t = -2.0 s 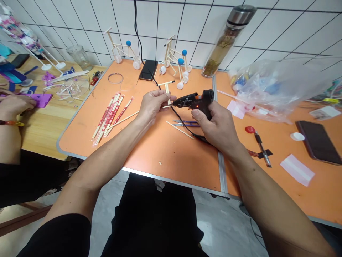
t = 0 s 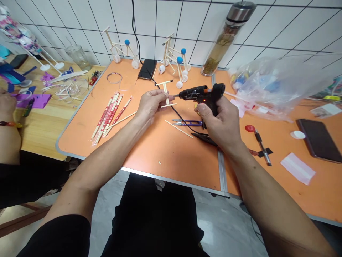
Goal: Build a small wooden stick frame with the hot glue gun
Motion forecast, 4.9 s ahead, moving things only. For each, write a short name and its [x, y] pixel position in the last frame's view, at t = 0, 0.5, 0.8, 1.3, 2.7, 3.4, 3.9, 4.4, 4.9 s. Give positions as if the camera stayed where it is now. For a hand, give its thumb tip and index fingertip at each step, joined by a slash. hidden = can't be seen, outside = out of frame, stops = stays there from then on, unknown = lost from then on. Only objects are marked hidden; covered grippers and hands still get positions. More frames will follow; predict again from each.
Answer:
black hot glue gun: [205, 95] [210, 92] [215, 89] [211, 90] [221, 99] [219, 101] [223, 96] [216, 90] [216, 90]
I-shaped wooden stick frame: [167, 94] [166, 93] [166, 92] [166, 93] [168, 94] [167, 95] [168, 95] [194, 94] [199, 94]
left hand: [171, 93]/[168, 94] [171, 89]/[166, 93] [171, 87]/[167, 92] [173, 87]/[167, 92] [173, 92]/[169, 95] [172, 93]/[169, 96] [172, 93]/[169, 96] [201, 94]/[195, 95] [208, 94]/[200, 95]
right hand: [198, 104]/[197, 101] [203, 99]/[201, 102] [209, 93]/[207, 103] [208, 93]/[206, 103] [215, 102]/[223, 100] [223, 106]/[226, 103] [229, 101]/[233, 93] [222, 97]/[225, 86] [224, 97]/[224, 86]

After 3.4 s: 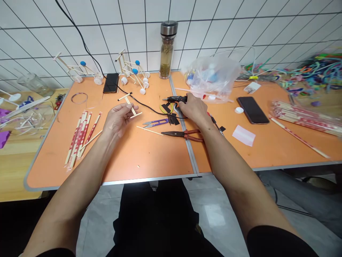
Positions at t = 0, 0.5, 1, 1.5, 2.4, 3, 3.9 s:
black hot glue gun: [178, 100] [180, 95] [171, 92] [171, 92] [174, 91] [172, 91] [170, 92]
I-shaped wooden stick frame: [130, 106] [130, 106] [150, 101] [155, 100] [161, 98] [158, 95] [158, 96]
left hand: [133, 104]/[132, 106] [133, 104]/[132, 107] [154, 100]/[152, 101] [161, 98]/[158, 100] [167, 96]/[163, 98] [164, 93]/[160, 95] [163, 94]/[158, 96]
right hand: [182, 103]/[184, 100] [184, 98]/[187, 91] [176, 97]/[177, 88] [176, 97]/[176, 88] [178, 96]/[178, 88] [177, 96]/[177, 87] [174, 98]/[174, 88]

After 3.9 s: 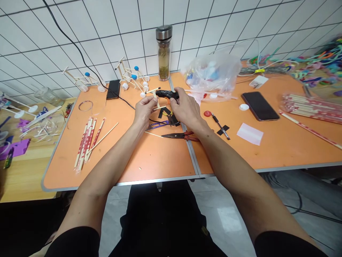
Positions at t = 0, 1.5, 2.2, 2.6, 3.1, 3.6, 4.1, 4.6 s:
black hot glue gun: [167, 94] [177, 100] [170, 102] [167, 107] stops
I-shaped wooden stick frame: [156, 99] [143, 106] [142, 107] [143, 108] [148, 111] stops
left hand: [161, 97]/[157, 99] [147, 104]/[144, 107] [146, 103]/[142, 109] [149, 104]/[145, 109] [152, 108]/[150, 111] stops
right hand: [172, 99]/[173, 90] [184, 103]/[186, 98] [176, 100]/[175, 95] [151, 113]/[151, 111] [151, 115]/[152, 117] [148, 115]/[154, 119] [147, 116]/[153, 119] [147, 115]/[151, 120]

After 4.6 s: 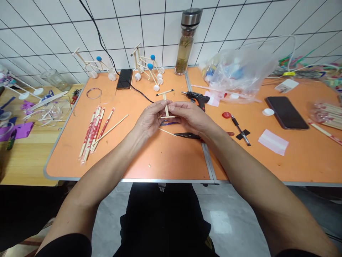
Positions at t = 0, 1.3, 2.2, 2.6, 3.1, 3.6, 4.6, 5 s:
black hot glue gun: [198, 98] [198, 98] [198, 98] [198, 98] [198, 98] [197, 98] [189, 90] [183, 85]
I-shaped wooden stick frame: [166, 105] [159, 103] [156, 100] [161, 102] [164, 104] [156, 100] [145, 93] [143, 92]
left hand: [170, 99]/[169, 103] [165, 96]/[160, 101] [158, 92]/[155, 98] [165, 95]/[161, 101] [171, 99]/[165, 107] [162, 93]/[157, 100] [150, 85]/[146, 94] [146, 83]/[143, 92]
right hand: [166, 108]/[168, 115] [192, 97]/[193, 98] [194, 98]/[197, 98] [163, 108]/[167, 110] [166, 108]/[170, 111] [197, 107]/[204, 99] unknown

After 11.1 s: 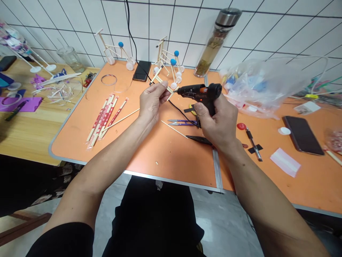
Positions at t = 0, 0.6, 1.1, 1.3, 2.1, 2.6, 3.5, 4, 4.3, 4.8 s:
black hot glue gun: [203, 94] [204, 93] [202, 94] [204, 93] [205, 92] [202, 94] [223, 85] [217, 99] [216, 100] [212, 101]
I-shaped wooden stick frame: [164, 84] [163, 84] [164, 84] [164, 85] [163, 84] [163, 83] [164, 84] [168, 88] [174, 91] [178, 95]
left hand: [170, 76]/[166, 85] [170, 74]/[165, 85] [172, 76]/[167, 86] [172, 76]/[167, 86] [171, 75]/[166, 85] [170, 74]/[165, 85] [168, 74]/[165, 82] [175, 78]/[169, 87] [183, 84]/[174, 91] [188, 88]/[178, 94]
right hand: [196, 105]/[196, 98] [197, 104]/[196, 98] [195, 105]/[195, 98] [197, 103]/[197, 97] [199, 103]/[199, 96] [195, 104]/[194, 98] [219, 88]/[220, 92] [214, 103]/[225, 88] [218, 105]/[228, 97] [217, 98]/[218, 94]

